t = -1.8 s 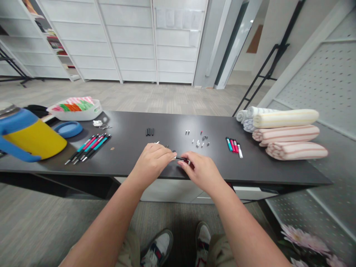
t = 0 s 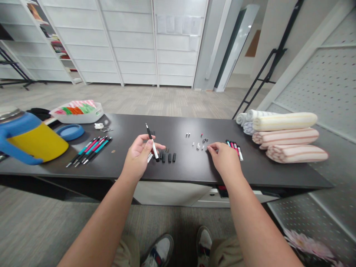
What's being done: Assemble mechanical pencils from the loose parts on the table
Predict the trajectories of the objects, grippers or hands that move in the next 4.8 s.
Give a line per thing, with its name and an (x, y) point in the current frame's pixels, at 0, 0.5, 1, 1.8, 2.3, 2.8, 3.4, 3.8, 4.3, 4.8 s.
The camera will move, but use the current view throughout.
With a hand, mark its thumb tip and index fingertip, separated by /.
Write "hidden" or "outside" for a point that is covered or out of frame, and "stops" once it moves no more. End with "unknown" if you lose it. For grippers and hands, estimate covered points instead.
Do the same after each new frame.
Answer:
white and black mechanical pencil: (152, 143) (149, 141) (145, 141) (155, 147) (161, 150) (168, 154) (173, 155) (172, 156) (171, 155) (171, 161)
black grip sleeve: (174, 158) (174, 158) (174, 158) (174, 158) (183, 150) (189, 146) (185, 150) (182, 152) (179, 153) (179, 161)
left hand: (153, 141)/(153, 139) (149, 138)/(148, 138) (143, 136)/(143, 137) unknown
right hand: (210, 147)/(209, 149) (209, 148)/(210, 152) (210, 151)/(213, 153) (180, 161)/(182, 151) (181, 156)/(183, 148) (187, 150)/(194, 144) (181, 154)/(189, 148) (179, 157)/(187, 153) (186, 153)/(192, 145) (185, 163)/(191, 149)

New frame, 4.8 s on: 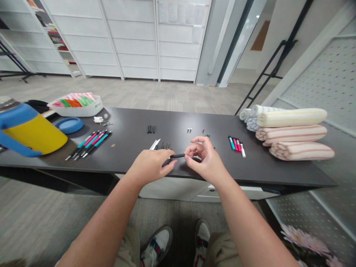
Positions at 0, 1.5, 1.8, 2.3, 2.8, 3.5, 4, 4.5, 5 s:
white and black mechanical pencil: (172, 156) (171, 159) (171, 159) (175, 158) (163, 148) (143, 133) (153, 136) (159, 139) (160, 139)
black grip sleeve: (180, 156) (176, 159) (175, 159) (179, 157) (160, 145) (130, 127) (139, 131) (146, 133) (147, 133)
silver end cap: (191, 131) (191, 131) (191, 131) (191, 131) (191, 131) (190, 129) (174, 147) (178, 147) (178, 146)
right hand: (186, 158)/(193, 144) (181, 164)/(183, 156) (179, 164)/(181, 157) (180, 163)/(182, 156) (222, 134)/(220, 135) (193, 130)/(192, 130) (176, 150)/(177, 148) stops

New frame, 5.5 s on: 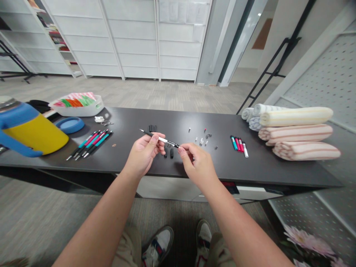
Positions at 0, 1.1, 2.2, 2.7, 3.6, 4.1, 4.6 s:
white and black mechanical pencil: (160, 139) (160, 139) (161, 141) (173, 149) (175, 151) (176, 152) (178, 154)
black grip sleeve: (147, 133) (148, 133) (163, 136) (178, 149) (180, 152) (181, 153) (182, 155)
metal cone tip: (216, 148) (216, 148) (215, 147) (195, 148) (187, 152) (187, 154) (187, 156)
left hand: (159, 136)/(164, 138) (160, 136)/(164, 138) (166, 144)/(168, 146) (173, 151)/(176, 146) (174, 154)/(175, 150) (175, 155)/(176, 151) (176, 157)/(178, 153)
right hand: (181, 151)/(179, 153) (179, 153)/(178, 156) (217, 148)/(219, 148) (198, 151)/(196, 149) (187, 155)/(186, 156) (189, 157)/(186, 158) (187, 158)/(189, 165)

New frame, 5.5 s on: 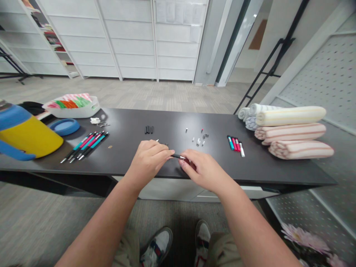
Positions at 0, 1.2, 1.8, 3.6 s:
white and black mechanical pencil: (173, 156) (136, 149) (130, 145) (105, 142)
black grip sleeve: (177, 156) (145, 156) (140, 153) hidden
metal cone tip: (184, 158) (152, 160) (146, 159) hidden
silver end cap: hidden (118, 139) (115, 131) hidden
left hand: (170, 157)/(174, 154) (120, 132)/(125, 140) (112, 129)/(122, 134) (105, 145)/(104, 149)
right hand: (182, 162)/(182, 165) (175, 161)/(174, 155) (173, 161)/(175, 163) (173, 160)/(174, 165)

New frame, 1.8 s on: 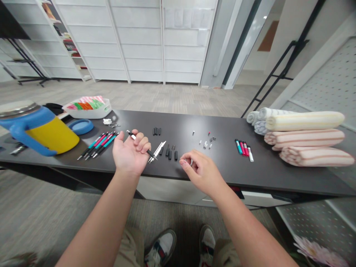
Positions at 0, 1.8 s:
white and black mechanical pencil: (141, 145) (117, 141)
left hand: (125, 130)/(134, 135) (117, 144)/(116, 148)

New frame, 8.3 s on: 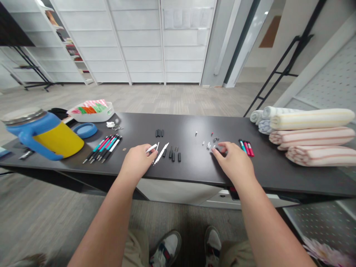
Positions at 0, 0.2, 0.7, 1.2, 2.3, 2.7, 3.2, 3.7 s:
white pencil barrel with black end: (151, 148) (152, 148) (152, 148) (153, 148) (164, 147) (173, 153) (173, 152) (150, 146)
left hand: (156, 152)/(153, 157) (156, 152)/(152, 156) (156, 151)/(152, 157) (156, 151)/(154, 155) (166, 150)/(160, 152) (174, 155)/(168, 157) (171, 154)/(167, 157) (157, 149)/(154, 153)
right hand: (215, 149)/(219, 146) (213, 148)/(215, 145) (213, 142)/(212, 141) (207, 139)/(204, 141) (180, 152)/(179, 153) (180, 154)/(175, 151) (181, 155)/(173, 151) (185, 151)/(180, 145)

